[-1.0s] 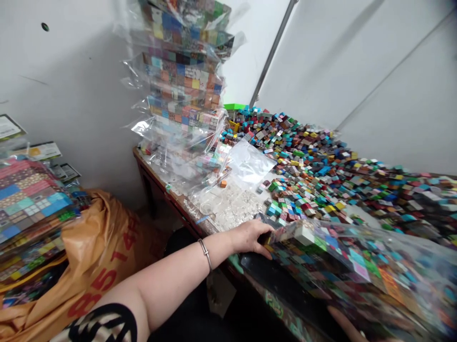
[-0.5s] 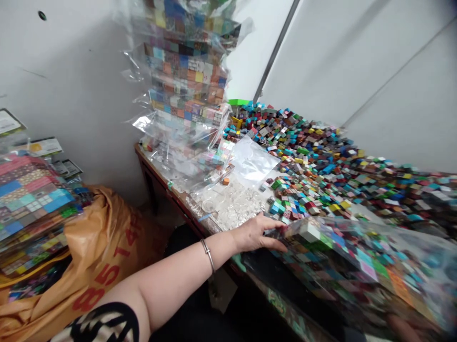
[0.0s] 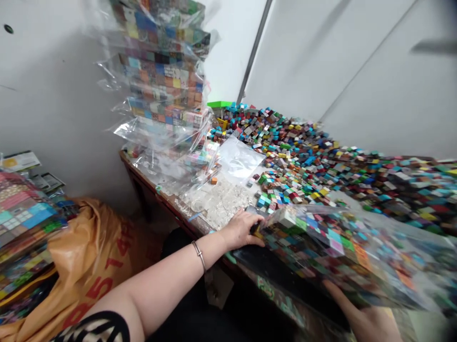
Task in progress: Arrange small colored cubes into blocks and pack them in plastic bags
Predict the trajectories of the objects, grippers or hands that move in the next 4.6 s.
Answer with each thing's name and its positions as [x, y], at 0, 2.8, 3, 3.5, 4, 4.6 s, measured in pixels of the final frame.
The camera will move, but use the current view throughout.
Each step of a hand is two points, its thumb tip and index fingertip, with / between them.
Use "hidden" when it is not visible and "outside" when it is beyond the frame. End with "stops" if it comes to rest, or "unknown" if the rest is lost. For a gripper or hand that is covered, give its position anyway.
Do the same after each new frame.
block of colored cubes in clear plastic bag: [336, 255] [335, 259] [335, 258] [322, 253] [320, 253] [310, 247]
left hand: [266, 250]/[266, 227] [250, 226]/[255, 217] [273, 227]/[273, 209] [281, 245]/[277, 226] [275, 248]/[274, 230] [271, 249]/[271, 229]
right hand: [326, 282]/[329, 271] [334, 287]/[347, 265] [378, 282]/[382, 260] [336, 278]/[335, 264] [368, 299]/[349, 276] [333, 294]/[333, 273]

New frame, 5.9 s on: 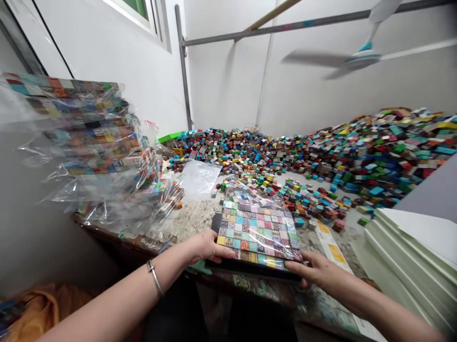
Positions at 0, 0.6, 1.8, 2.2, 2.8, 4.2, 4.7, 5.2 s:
left hand: [237, 257]/[236, 249] [237, 258]/[229, 256] [233, 254]/[231, 239] [263, 280]/[265, 234] [284, 270]/[290, 249] [290, 273]/[295, 246] [288, 269]/[294, 247] [289, 268]/[294, 246]
right hand: [285, 259]/[284, 263] [287, 257]/[289, 239] [285, 254]/[282, 240] [289, 275]/[291, 246] [305, 275]/[293, 264] [305, 276]/[295, 276] [302, 273]/[300, 273] [303, 272]/[299, 273]

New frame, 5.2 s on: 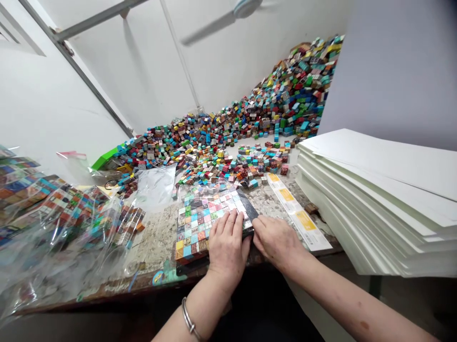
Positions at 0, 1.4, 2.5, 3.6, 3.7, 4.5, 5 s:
block of colored cubes in clear plastic bag: [210, 225] [198, 224] [203, 226] [201, 226] [202, 227] [207, 223] [206, 220]
left hand: [246, 234]/[244, 213] [169, 263]/[174, 258] [175, 282]/[181, 286] [172, 283]/[180, 283] [173, 284]/[179, 280] [247, 235]/[239, 207] [244, 233]/[237, 211]
right hand: [258, 231]/[256, 233] [214, 256]/[214, 231] [190, 244]/[176, 233] [219, 240]/[212, 215] [224, 240]/[222, 209] [253, 225]/[253, 223] [253, 223]/[256, 230]

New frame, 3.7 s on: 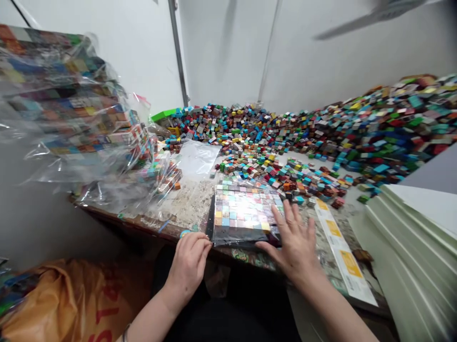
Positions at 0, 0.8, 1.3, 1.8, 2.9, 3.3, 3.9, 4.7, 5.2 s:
left hand: [206, 246]/[212, 247] [285, 243]/[291, 215] [283, 240]/[286, 217] [274, 250]/[271, 241] [275, 245]/[276, 260] [270, 246]/[277, 264] [274, 261]/[280, 264] [229, 235]/[239, 250] [239, 240]/[247, 252]
right hand: [262, 236]/[275, 208] [297, 238]/[294, 236] [300, 237]/[298, 244] [293, 241]/[292, 250] [281, 253]/[285, 268] [278, 255]/[283, 267] [283, 254]/[284, 261] [276, 252]/[280, 256] [276, 254]/[286, 271]

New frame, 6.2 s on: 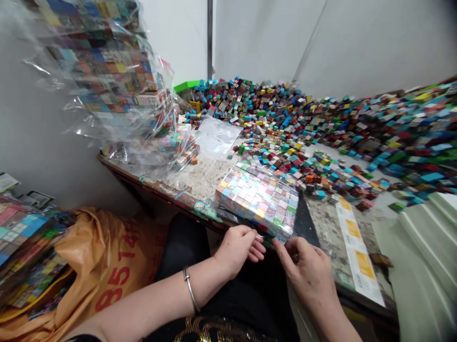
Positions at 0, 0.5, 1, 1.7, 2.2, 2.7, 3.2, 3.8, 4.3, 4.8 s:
left hand: [259, 230]/[263, 241] [258, 233]/[263, 244] [258, 233]/[263, 245] [256, 242]/[261, 251] [263, 248]/[261, 261] [276, 261]/[270, 272] [275, 244]/[296, 234] [289, 234]/[301, 229] [286, 236]/[299, 225] [285, 237]/[300, 227]
right hand: [276, 242]/[286, 253] [279, 241]/[288, 250] [282, 245]/[290, 248] [272, 231]/[291, 208] [273, 228]/[286, 206] [291, 246]/[299, 240] [297, 246]/[293, 250] [298, 250]/[292, 257] [295, 251]/[289, 259] [293, 254]/[288, 262]

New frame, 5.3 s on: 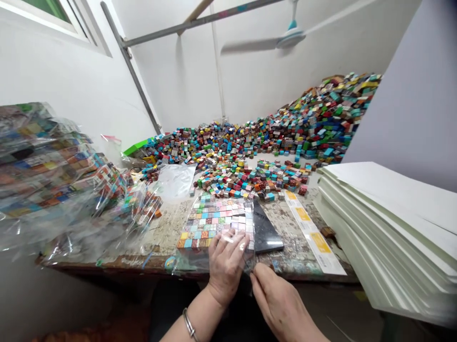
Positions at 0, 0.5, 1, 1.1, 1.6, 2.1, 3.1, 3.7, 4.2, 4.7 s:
block of colored cubes in clear plastic bag: [218, 226] [216, 229] [217, 226] [217, 226] [216, 227] [217, 227] [216, 229] [214, 231] [222, 227] [227, 227]
left hand: [247, 249]/[250, 237] [239, 260]/[242, 247] [243, 254]/[242, 238] [244, 253]/[242, 237] [241, 251]/[242, 235] [243, 253]/[242, 237] [234, 259]/[235, 243] [240, 260]/[238, 240] [211, 230]/[219, 218] [245, 203]/[249, 203]
right hand: [254, 276]/[256, 289] [262, 235]/[257, 231] [246, 196]/[244, 203] [245, 197]/[245, 206] [243, 204]/[243, 207] [243, 206]/[246, 208] [253, 216]/[252, 217] [260, 229]/[258, 227] [255, 223]/[250, 218] [258, 219]/[252, 214]

